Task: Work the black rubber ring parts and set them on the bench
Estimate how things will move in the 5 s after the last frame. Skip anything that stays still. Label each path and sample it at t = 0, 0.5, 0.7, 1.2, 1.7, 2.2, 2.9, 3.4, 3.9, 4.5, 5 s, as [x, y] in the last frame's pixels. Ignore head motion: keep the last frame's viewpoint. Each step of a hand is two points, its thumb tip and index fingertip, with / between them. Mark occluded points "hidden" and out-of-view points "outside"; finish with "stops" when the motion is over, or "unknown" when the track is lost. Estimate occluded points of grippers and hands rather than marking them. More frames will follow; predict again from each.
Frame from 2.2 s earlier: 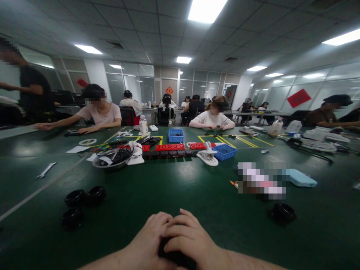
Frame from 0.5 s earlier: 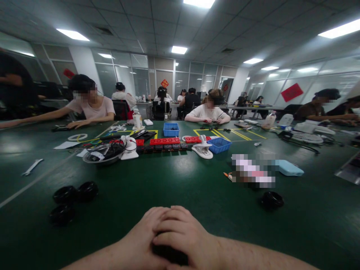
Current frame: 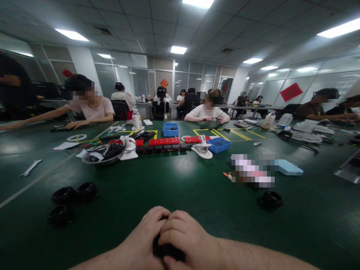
left hand: [167, 261]/[176, 238] outside/[176, 229] [173, 268]/[175, 236] outside/[180, 227] [164, 260]/[174, 238] outside/[172, 225] outside/[179, 223] [168, 264]/[177, 240] outside/[177, 221] [170, 267]/[181, 231] [175, 263]/[171, 239]
right hand: [165, 264]/[159, 249] outside/[159, 233] outside/[160, 243] outside/[155, 242] [174, 263]/[158, 244] outside/[163, 227] outside/[159, 240] [176, 265]/[165, 264] outside/[162, 233] outside/[161, 267] outside/[169, 238]

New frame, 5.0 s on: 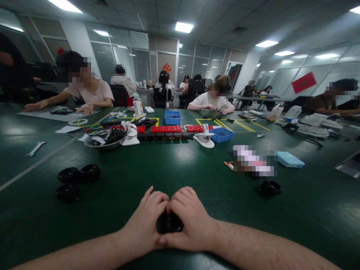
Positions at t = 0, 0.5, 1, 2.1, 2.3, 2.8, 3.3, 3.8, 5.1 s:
black rubber ring part: [170, 222] [167, 226] [170, 225] [170, 226] [167, 231] [170, 228] stops
left hand: [174, 237]/[171, 217] [173, 245]/[180, 218] [173, 246]/[177, 218] [168, 245]/[177, 222] [164, 248]/[179, 225] [172, 260]/[173, 211] [164, 240]/[178, 218] [173, 250]/[173, 214] [164, 237]/[175, 221]
right hand: [158, 246]/[169, 216] [176, 250]/[165, 246] [159, 242]/[167, 223] [162, 239]/[165, 226] [172, 248]/[160, 243] [162, 257]/[165, 216] [174, 245]/[161, 241] [158, 244]/[167, 217] [169, 242]/[161, 230]

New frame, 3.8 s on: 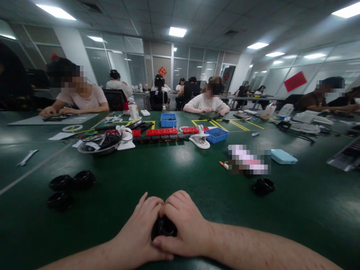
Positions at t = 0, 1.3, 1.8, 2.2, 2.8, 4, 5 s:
left hand: [169, 254]/[169, 217] [159, 241]/[170, 225] [166, 260]/[173, 207] [160, 238]/[170, 222] [167, 255]/[169, 211] [159, 243]/[172, 224] [161, 245]/[173, 223]
right hand: [151, 249]/[162, 221] [163, 246]/[156, 234] [153, 252]/[154, 218] [166, 244]/[155, 234] [153, 245]/[158, 216] [160, 242]/[156, 230] [163, 250]/[155, 237]

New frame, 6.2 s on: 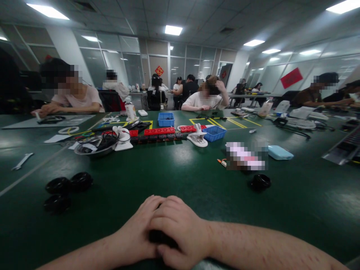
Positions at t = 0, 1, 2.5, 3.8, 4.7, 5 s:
left hand: [163, 244]/[174, 210] [162, 249]/[176, 210] [162, 249]/[174, 221] [160, 246]/[177, 215] [163, 244]/[171, 218] [159, 248]/[179, 215]
right hand: [160, 253]/[146, 233] [160, 258]/[145, 241] [153, 253]/[151, 231] [161, 253]/[145, 242] [155, 251]/[148, 228] [161, 259]/[145, 245]

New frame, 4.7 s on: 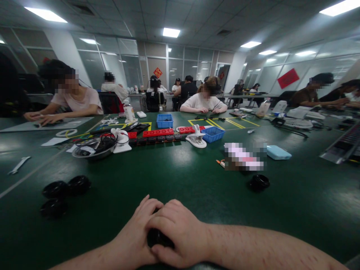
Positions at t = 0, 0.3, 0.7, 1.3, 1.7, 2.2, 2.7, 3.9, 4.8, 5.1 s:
left hand: [162, 248]/[170, 221] [158, 252]/[178, 217] [164, 255]/[170, 217] [158, 257]/[175, 216] [166, 260]/[169, 216] [157, 258]/[173, 221] [163, 255]/[170, 221] [158, 249]/[170, 229] [161, 248]/[172, 222] [159, 254]/[176, 216]
right hand: [154, 254]/[146, 232] [160, 263]/[143, 249] [146, 264]/[153, 227] [157, 264]/[148, 244] [146, 265]/[154, 225] [158, 263]/[146, 247] [149, 259]/[152, 229] [159, 255]/[147, 241] [156, 256]/[148, 235] [160, 263]/[146, 249]

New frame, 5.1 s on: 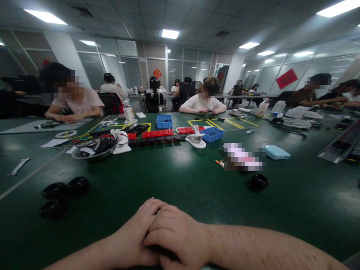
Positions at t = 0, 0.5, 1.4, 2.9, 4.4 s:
black rubber ring part: [160, 242] [160, 237] [163, 231] stops
left hand: [159, 254]/[175, 216] [164, 255]/[167, 216] [164, 246]/[169, 219] [156, 239]/[164, 231] [165, 249]/[169, 213]
right hand: [159, 263]/[145, 249] [147, 262]/[151, 228] [147, 258]/[154, 221] [168, 245]/[154, 237] [149, 252]/[153, 220]

